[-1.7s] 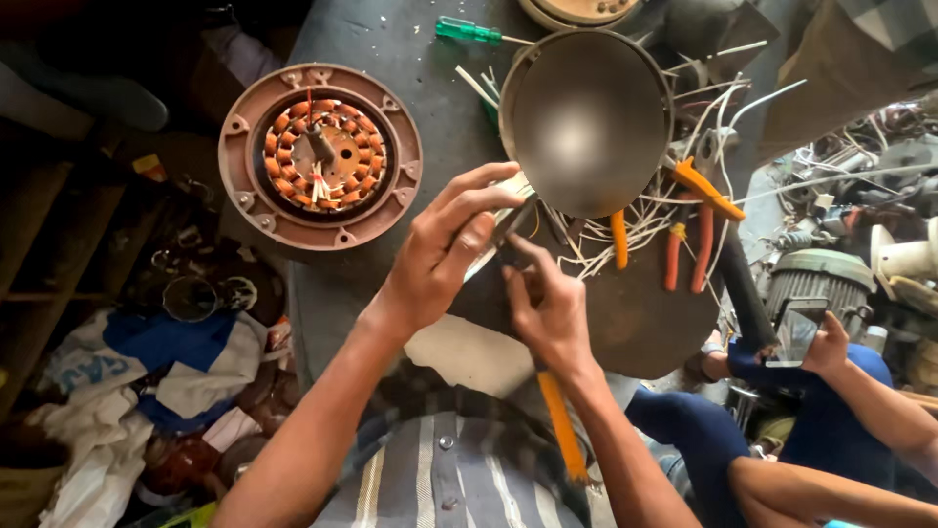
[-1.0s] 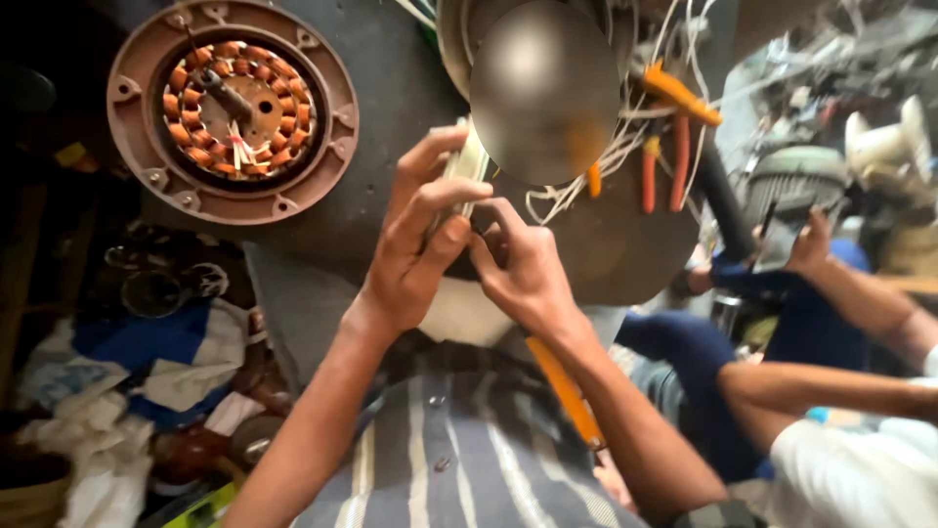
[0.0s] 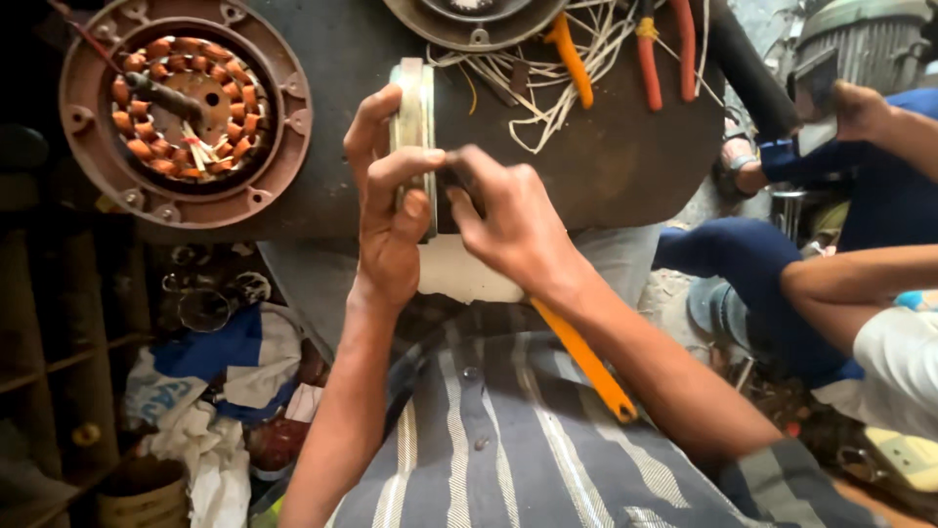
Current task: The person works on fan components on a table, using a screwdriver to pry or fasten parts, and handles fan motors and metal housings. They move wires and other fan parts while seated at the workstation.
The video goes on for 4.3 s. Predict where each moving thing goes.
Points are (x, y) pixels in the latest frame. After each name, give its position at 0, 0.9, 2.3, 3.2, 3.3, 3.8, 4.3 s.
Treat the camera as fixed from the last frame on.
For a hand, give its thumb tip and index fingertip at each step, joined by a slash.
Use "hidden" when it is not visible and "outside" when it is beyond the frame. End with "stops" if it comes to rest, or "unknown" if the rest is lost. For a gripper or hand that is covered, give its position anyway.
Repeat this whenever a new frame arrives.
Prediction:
metal rotor ring: (415, 135) (419, 132) (424, 117) (423, 112) (426, 113) (421, 108) (423, 129)
orange hacksaw blade: (545, 312) (560, 328) (592, 202) (575, 232) (572, 253) (577, 230) (581, 252)
left hand: (417, 194)/(437, 160) (415, 191)/(438, 157) (417, 159)/(427, 145) (420, 151)/(430, 137) (418, 150)/(430, 134) (415, 150)/(425, 135) (405, 142)/(419, 127)
right hand: (452, 195)/(450, 171) (452, 201)/(444, 171) (445, 173)/(467, 173) (444, 173)/(469, 180) (439, 182)/(462, 185) (441, 176)/(468, 182) (440, 190)/(469, 195)

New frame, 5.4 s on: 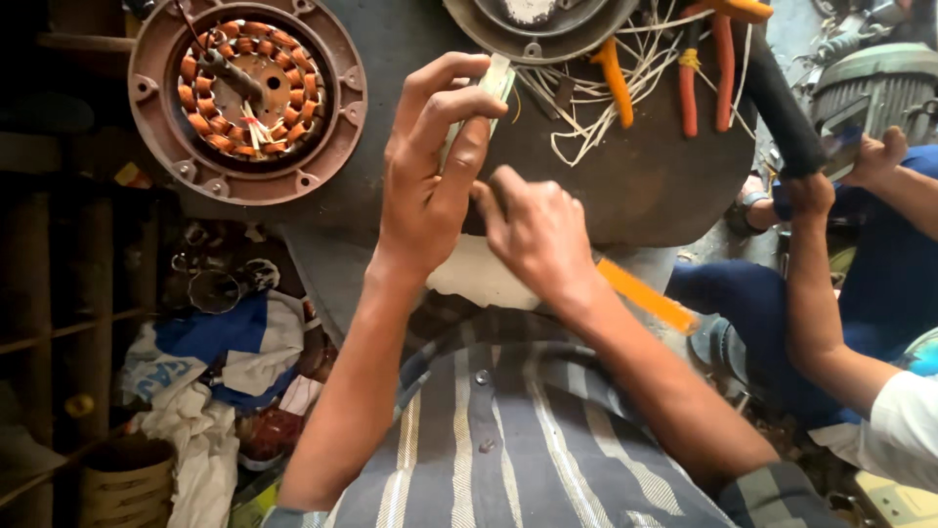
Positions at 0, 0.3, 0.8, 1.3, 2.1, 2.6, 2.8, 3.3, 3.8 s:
metal rotor ring: (487, 103) (488, 87) (488, 87) (481, 113) (456, 128) (470, 122) (492, 86) (462, 114) (451, 128)
orange hacksaw blade: (605, 270) (603, 268) (604, 249) (606, 278) (608, 289) (588, 381) (583, 371) (553, 302) hidden
left hand: (480, 121)/(493, 112) (473, 113)/(488, 100) (477, 116)/(486, 110) (472, 95)/(490, 83) (418, 78)/(442, 74) (445, 81)/(465, 72) (477, 78)/(494, 60) (420, 63)/(440, 55) (412, 110)/(433, 106)
right hand: (475, 179)/(503, 188) (477, 179)/(499, 187) (480, 177)/(503, 187) (476, 179)/(501, 188) (476, 182)/(499, 196) (477, 178)/(490, 200) (482, 182)/(491, 202) (489, 196)/(492, 164) (492, 166)/(482, 129)

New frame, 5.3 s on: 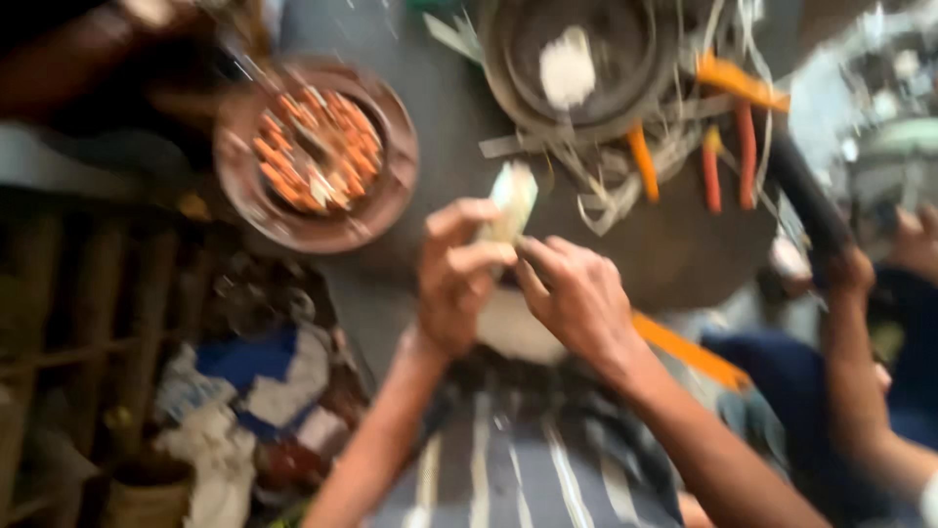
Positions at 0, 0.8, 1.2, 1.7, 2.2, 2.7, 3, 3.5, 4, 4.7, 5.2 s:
metal rotor ring: (507, 213) (491, 218) (506, 215) (509, 204) (504, 209) (505, 206) (516, 198) (512, 194) stops
orange hacksaw blade: (642, 324) (661, 348) (613, 369) (585, 373) (586, 374) (577, 382) (575, 378) (582, 365) (582, 373) stops
left hand: (493, 263)/(505, 245) (497, 229)/(474, 175) (494, 248)/(490, 194) (499, 249)/(502, 206) (487, 254)/(501, 205) stops
right hand: (516, 268)/(515, 246) (527, 277)/(513, 234) (531, 265)/(532, 219) (514, 262)/(516, 225) (509, 254)/(509, 219) (506, 253)/(508, 217) (504, 252)/(509, 215) (511, 252)/(514, 219) (506, 256)/(508, 226) stops

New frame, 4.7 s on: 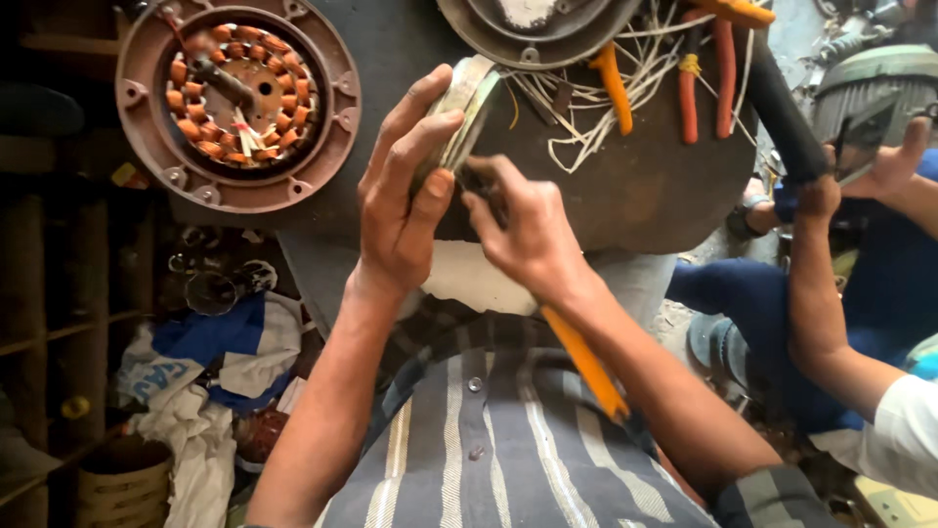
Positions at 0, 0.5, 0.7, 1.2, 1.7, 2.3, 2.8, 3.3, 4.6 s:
orange hacksaw blade: (553, 315) (559, 311) (550, 329) (554, 302) (557, 318) (560, 318) (580, 293) (584, 289) (569, 300)
left hand: (442, 170)/(453, 114) (443, 176)/(456, 118) (445, 173)/(457, 121) (454, 171)/(461, 123) (455, 177)/(459, 125) (466, 190)/(466, 127) (464, 193)/(461, 132) (454, 182)/(463, 124) (442, 187)/(456, 132)
right hand: (470, 198)/(474, 161) (470, 197)/(470, 161) (463, 202)/(465, 161) (470, 193)/(474, 158) (470, 192)/(468, 162) (480, 190)/(480, 153) (490, 174)/(491, 136) (476, 184)/(469, 145) (477, 191)/(475, 162)

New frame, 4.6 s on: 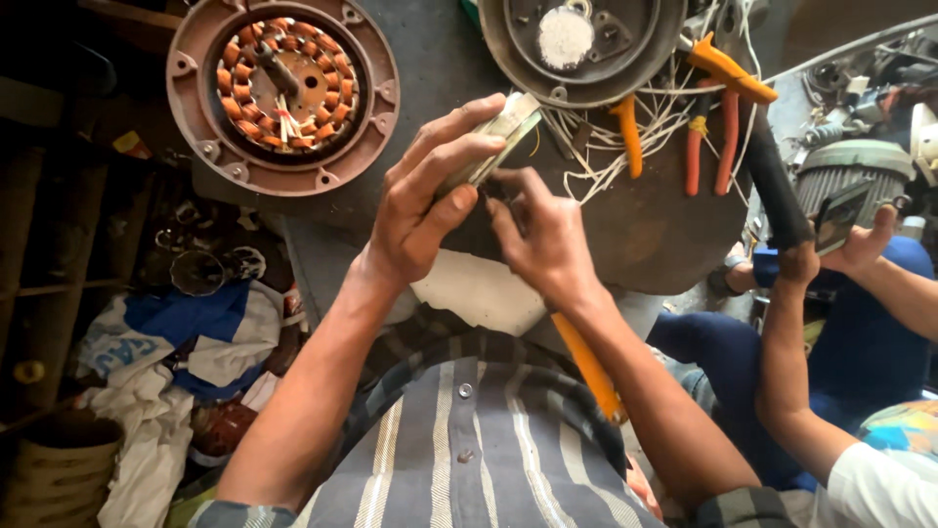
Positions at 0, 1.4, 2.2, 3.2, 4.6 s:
orange hacksaw blade: (561, 323) (553, 332) (553, 341) (562, 330) (564, 348)
right hand: (492, 204)/(495, 177) (480, 215)/(484, 186) (470, 223)/(477, 196) (476, 207)/(481, 179) (471, 222)/(469, 187)

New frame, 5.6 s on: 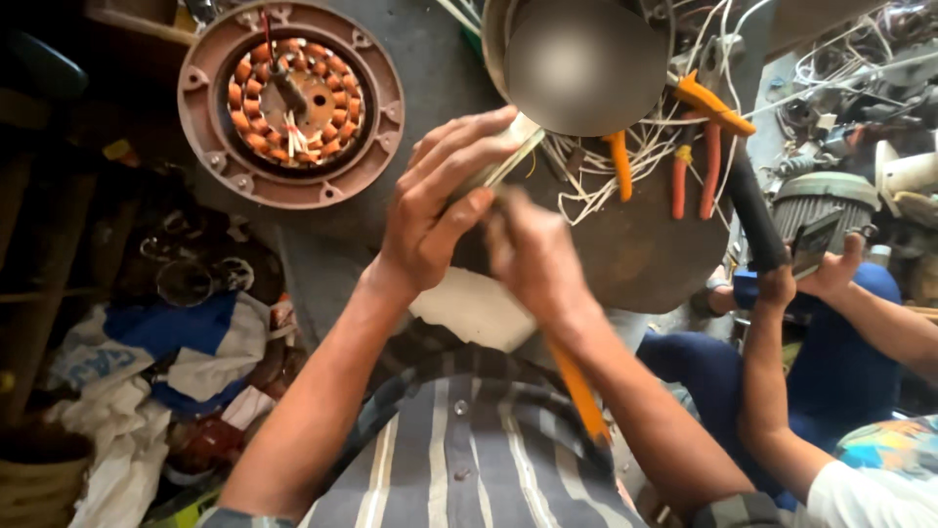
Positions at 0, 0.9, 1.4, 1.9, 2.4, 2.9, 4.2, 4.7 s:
metal rotor ring: (503, 153) (500, 155) (498, 157) (458, 129) (471, 162) (461, 154) hidden hidden
orange hacksaw blade: (561, 352) (541, 348) (543, 352) (543, 330) (574, 344) stops
white power plug with cord: hidden hidden hidden outside outside (221, 299) (537, 245) (509, 258)
right hand: (493, 219)/(493, 199) (482, 226)/(488, 196) (481, 220)/(483, 187) (512, 198)/(586, 125) (473, 221)/(492, 83) (455, 213)/(480, 75) unknown

